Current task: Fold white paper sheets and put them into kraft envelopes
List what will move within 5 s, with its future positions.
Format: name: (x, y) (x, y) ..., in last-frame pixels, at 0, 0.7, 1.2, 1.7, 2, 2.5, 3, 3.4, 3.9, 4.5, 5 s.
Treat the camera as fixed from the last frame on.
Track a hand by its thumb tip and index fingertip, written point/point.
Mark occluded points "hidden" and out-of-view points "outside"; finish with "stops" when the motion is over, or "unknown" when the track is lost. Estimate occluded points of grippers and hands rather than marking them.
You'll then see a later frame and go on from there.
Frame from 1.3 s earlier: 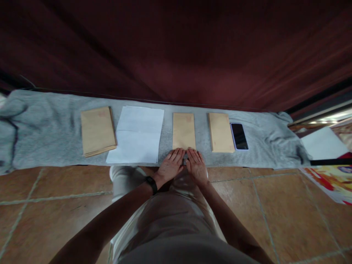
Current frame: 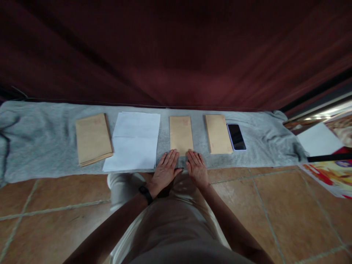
left hand: (181, 169)/(179, 155) (182, 166)/(180, 151) (194, 155)/(191, 143) (190, 139)/(190, 129) (187, 129)/(190, 122) (189, 141)/(191, 132) (188, 155)/(190, 144) (187, 168)/(188, 153) (186, 164)/(188, 155) (183, 162)/(187, 156) (187, 157)/(188, 156)
right hand: (187, 163)/(186, 153) (190, 163)/(189, 153) (190, 163)/(189, 153) (189, 163)/(189, 152) (190, 162)/(189, 151) (189, 163)/(189, 152) (189, 163)/(189, 152) (190, 162)/(189, 152) (193, 161)/(191, 152) (194, 152)/(193, 151) (193, 153)/(191, 148)

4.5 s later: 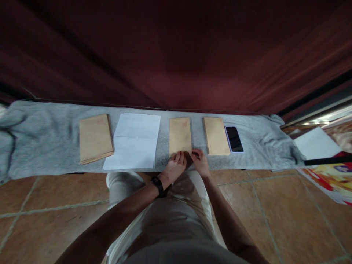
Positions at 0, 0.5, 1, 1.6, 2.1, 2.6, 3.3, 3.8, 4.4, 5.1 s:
kraft envelope: (180, 136) (180, 136) (179, 127) (178, 135) (175, 138) stops
left hand: (181, 163)/(185, 157) (185, 157)/(186, 157) (178, 145)/(179, 144) (176, 151)/(172, 151) (170, 154)/(167, 155) (168, 154)/(166, 153) (185, 153)/(186, 143) (184, 148)/(187, 138) (182, 141)/(184, 131) (181, 133)/(182, 125)
right hand: (192, 153)/(191, 152) (191, 154)/(190, 149) (191, 149)/(186, 147) (184, 153)/(184, 154) (186, 154)/(186, 150) (176, 164)/(173, 154) (175, 165)/(173, 160) (177, 165)/(174, 156) stops

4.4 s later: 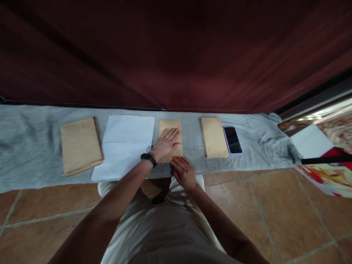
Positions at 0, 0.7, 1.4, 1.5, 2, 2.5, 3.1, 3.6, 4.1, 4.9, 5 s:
left hand: (178, 144)/(180, 133) (177, 135)/(178, 126) (178, 151)/(181, 141) (177, 154)/(181, 144) (174, 173)/(174, 158) (173, 178)/(171, 163) (170, 176)/(170, 162) (170, 176)/(171, 162) (171, 173)/(172, 161) (180, 151)/(180, 140) (181, 149)/(181, 139)
right hand: (175, 171)/(170, 162) (174, 170)/(170, 162) (175, 171)/(170, 161) (174, 170)/(170, 162) (174, 171)/(170, 161) (177, 171)/(175, 160) (170, 169)/(168, 159) (170, 169)/(168, 159) (178, 161)/(176, 151) (178, 168)/(174, 160) (178, 167)/(174, 159)

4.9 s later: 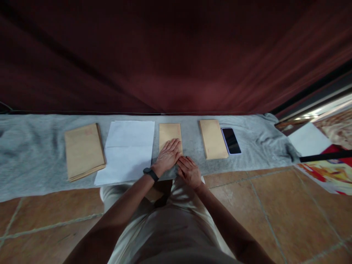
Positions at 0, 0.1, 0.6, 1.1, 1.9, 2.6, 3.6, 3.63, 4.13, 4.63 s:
kraft envelope: (171, 142) (171, 142) (171, 142) (171, 142) (170, 144) (178, 136) (174, 147) (174, 147) (174, 147) (179, 140)
left hand: (180, 153)/(180, 143) (181, 152)/(181, 141) (178, 142)/(176, 132) (172, 150)/(171, 140) (165, 162)/(161, 155) (168, 158)/(172, 158) (179, 169)/(175, 165) (179, 169)/(175, 165) (180, 166)/(174, 158) (182, 164)/(180, 160)
right hand: (179, 169)/(175, 162) (179, 169)/(175, 161) (179, 169)/(174, 161) (180, 169)/(174, 162) (179, 168)/(174, 159) (189, 155)/(185, 152) (191, 159)/(190, 163) (192, 158)/(191, 163) (188, 169)/(184, 160) (192, 160)/(190, 160)

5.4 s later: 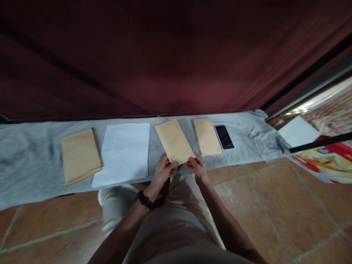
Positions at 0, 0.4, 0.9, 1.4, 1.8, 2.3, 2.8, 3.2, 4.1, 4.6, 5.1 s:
kraft envelope: (174, 142) (206, 133) (212, 134) (213, 134) (212, 134) (211, 134) (206, 136) stops
white paper sheet: (124, 153) (124, 153) (124, 153) (124, 153) (124, 153) (124, 153) (124, 153) (125, 152) (147, 153) (170, 144) (172, 147)
left hand: (178, 164)/(175, 158) (200, 153)/(198, 149) (205, 152)/(202, 149) (205, 152)/(199, 142) (204, 152)/(199, 140) (201, 152)/(198, 142) (197, 157)/(196, 146) (155, 166)/(140, 157) (161, 167)/(162, 163) (190, 165)/(188, 161) (169, 165)/(172, 156)
right hand: (192, 156)/(193, 160) (216, 150)/(214, 156) (221, 148)/(219, 154) (222, 151)/(221, 150) (222, 151)/(220, 150) (221, 150)/(220, 150) (224, 152)/(224, 151) (207, 160)/(205, 155) (185, 161)/(180, 157) (188, 151)/(185, 148) (192, 150)/(188, 147)

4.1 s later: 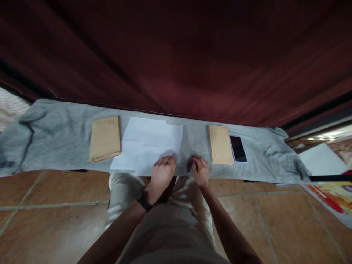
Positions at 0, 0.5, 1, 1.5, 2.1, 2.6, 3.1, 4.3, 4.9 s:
white paper sheet: (162, 148) (184, 144) (185, 147) (187, 146) (186, 148) (187, 149) (187, 149) (186, 149) (192, 140)
left hand: (173, 163)/(175, 160) (201, 169)/(199, 164) (179, 164)/(183, 156) (181, 165)/(189, 158) (186, 175)/(189, 162) (176, 170)/(186, 164) (174, 171)/(183, 165) (163, 168)/(173, 164) (173, 148)/(169, 150)
right hand: (195, 163)/(191, 159) (200, 155)/(197, 151) (204, 154)/(200, 150) (207, 154)/(204, 149) (207, 155)/(205, 149) (201, 161)/(199, 152) (191, 176)/(190, 164) (207, 173)/(198, 166) (219, 145)/(216, 149)

